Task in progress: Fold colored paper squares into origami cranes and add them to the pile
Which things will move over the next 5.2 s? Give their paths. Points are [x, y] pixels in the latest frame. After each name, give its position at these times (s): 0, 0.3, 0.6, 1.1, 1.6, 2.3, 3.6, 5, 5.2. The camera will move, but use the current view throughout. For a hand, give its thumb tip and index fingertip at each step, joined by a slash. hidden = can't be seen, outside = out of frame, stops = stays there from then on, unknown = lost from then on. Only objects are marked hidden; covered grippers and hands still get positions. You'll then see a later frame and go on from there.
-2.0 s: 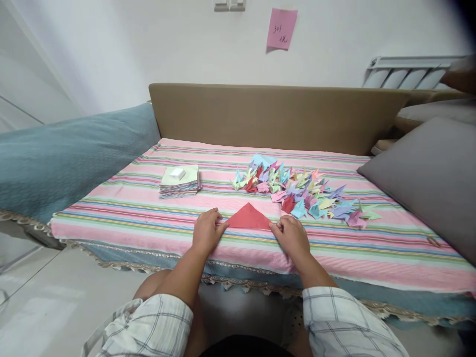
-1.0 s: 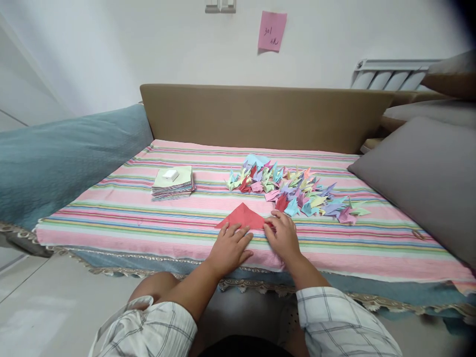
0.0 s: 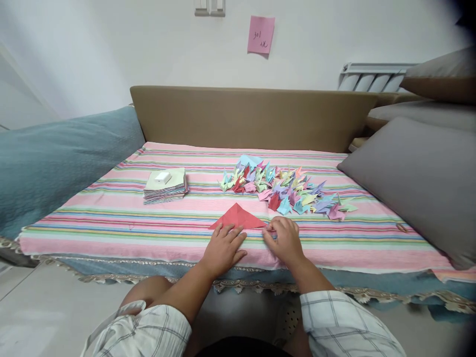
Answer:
left hand: [246, 252]/[248, 235] [246, 253]/[248, 234] [241, 261]/[246, 235] [226, 257]/[229, 234] [207, 232]/[207, 229] [214, 224]/[214, 228] [220, 228]/[224, 230] [237, 251]/[236, 230] [230, 247]/[225, 233]
right hand: [265, 231]/[266, 230] [251, 242]/[243, 229] stops

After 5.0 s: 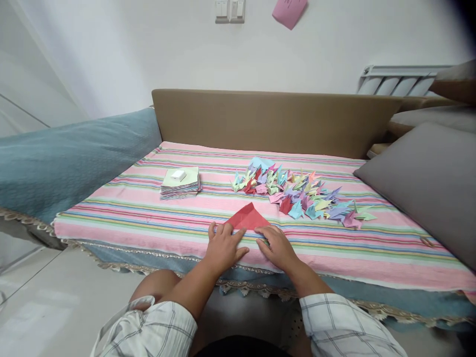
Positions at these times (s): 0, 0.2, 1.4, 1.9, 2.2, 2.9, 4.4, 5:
red origami paper square: [248, 218] [247, 219] [249, 218] [249, 227] [251, 225] [248, 231] [248, 218] [249, 217]
left hand: [247, 250]/[246, 229] [240, 246]/[236, 232] [231, 228]/[234, 215] [229, 231]/[237, 227] [244, 243]/[249, 231] [225, 228]/[232, 228] [226, 223]/[222, 225] [249, 246]/[253, 231]
right hand: [259, 240]/[254, 231] [258, 240]/[254, 231] [269, 231]/[269, 219] [272, 233]/[266, 233] [272, 232]/[265, 231] [261, 247]/[253, 237] [272, 225]/[276, 233] [271, 227]/[274, 227]

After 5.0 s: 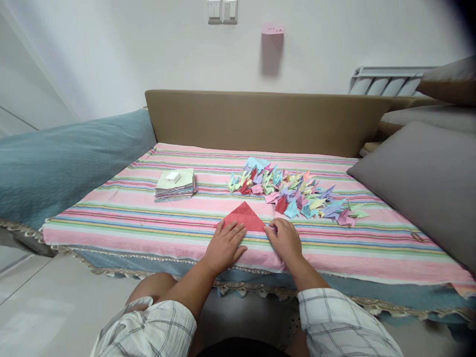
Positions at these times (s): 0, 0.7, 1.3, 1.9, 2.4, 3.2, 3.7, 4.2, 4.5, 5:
left hand: [246, 247]/[249, 232] [245, 248]/[246, 230] [246, 247]/[247, 233] [245, 247]/[247, 233] [250, 251]/[248, 230] [219, 234]/[215, 230] [233, 239]/[237, 228] [244, 244]/[242, 229] [230, 235]/[227, 231] [217, 228]/[214, 233]
right hand: [267, 227]/[270, 227] [252, 244]/[245, 232] [273, 234]/[266, 234] [261, 241]/[251, 234] stops

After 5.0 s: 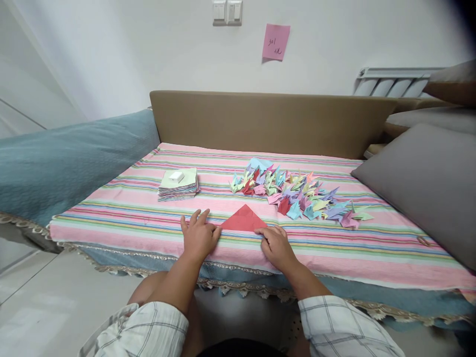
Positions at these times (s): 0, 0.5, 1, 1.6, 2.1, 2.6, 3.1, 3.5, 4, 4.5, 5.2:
red origami paper square: [245, 220] [246, 218] [246, 218] [246, 219] [246, 220] [247, 219] [247, 231] [247, 233] [246, 227] [247, 226] [247, 232]
left hand: [219, 227]/[217, 232] [249, 249]/[249, 231] [250, 251]/[249, 230] [245, 248]/[241, 229] [224, 231]/[222, 231] [224, 226]/[224, 221] [217, 230]/[224, 230] [220, 232]/[226, 232] [256, 261]/[262, 249] [238, 240]/[243, 239] [228, 238]/[235, 238]
right hand: [266, 240]/[254, 233] [262, 239]/[254, 234] [255, 241]/[251, 230] [263, 236]/[260, 231] [277, 232]/[275, 234] [272, 232]/[271, 223] [279, 235]/[271, 234] [278, 237]/[270, 236] [278, 237]/[268, 232] [268, 238]/[267, 246] [260, 247]/[255, 234]

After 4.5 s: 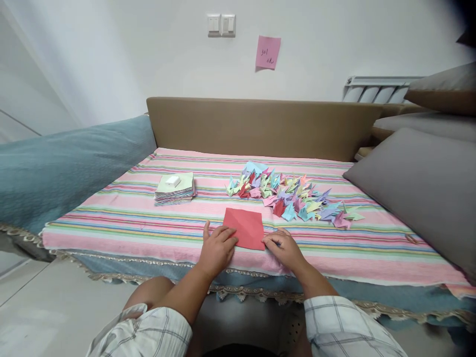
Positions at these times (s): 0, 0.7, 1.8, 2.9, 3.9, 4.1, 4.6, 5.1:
left hand: [235, 243]/[240, 242] [225, 242]/[232, 241] [227, 240]/[225, 236] [223, 231]/[223, 223] [250, 263]/[253, 243] [250, 263]/[253, 242] [239, 258]/[244, 244] [218, 240]/[219, 242]
right hand: [264, 240]/[264, 248] [256, 249]/[251, 236] [265, 240]/[261, 231] [266, 232]/[272, 235] [257, 242]/[249, 238] [255, 243]/[249, 239] [265, 238]/[259, 239] [273, 237]/[270, 239]

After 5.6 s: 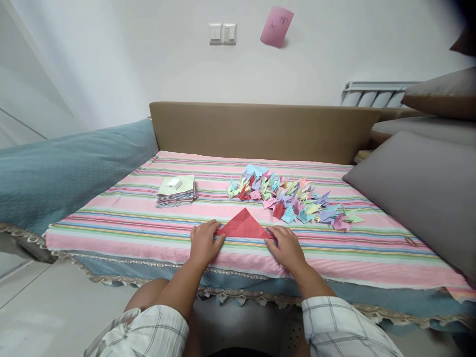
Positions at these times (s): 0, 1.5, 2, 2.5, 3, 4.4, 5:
red origami paper square: [245, 226] [244, 241] [245, 241] [244, 232] [245, 220] [253, 231] [254, 234]
left hand: [223, 235]/[222, 225] [222, 257]/[228, 232] [226, 248]/[232, 233] [228, 235]/[229, 234] [229, 221]/[227, 230] [243, 241]/[242, 231] [242, 241]/[245, 233]
right hand: [268, 239]/[266, 228] [266, 243]/[264, 239] [261, 257]/[258, 233] [270, 237]/[265, 233] [271, 231]/[270, 220] [252, 244]/[248, 234] [257, 238]/[254, 235]

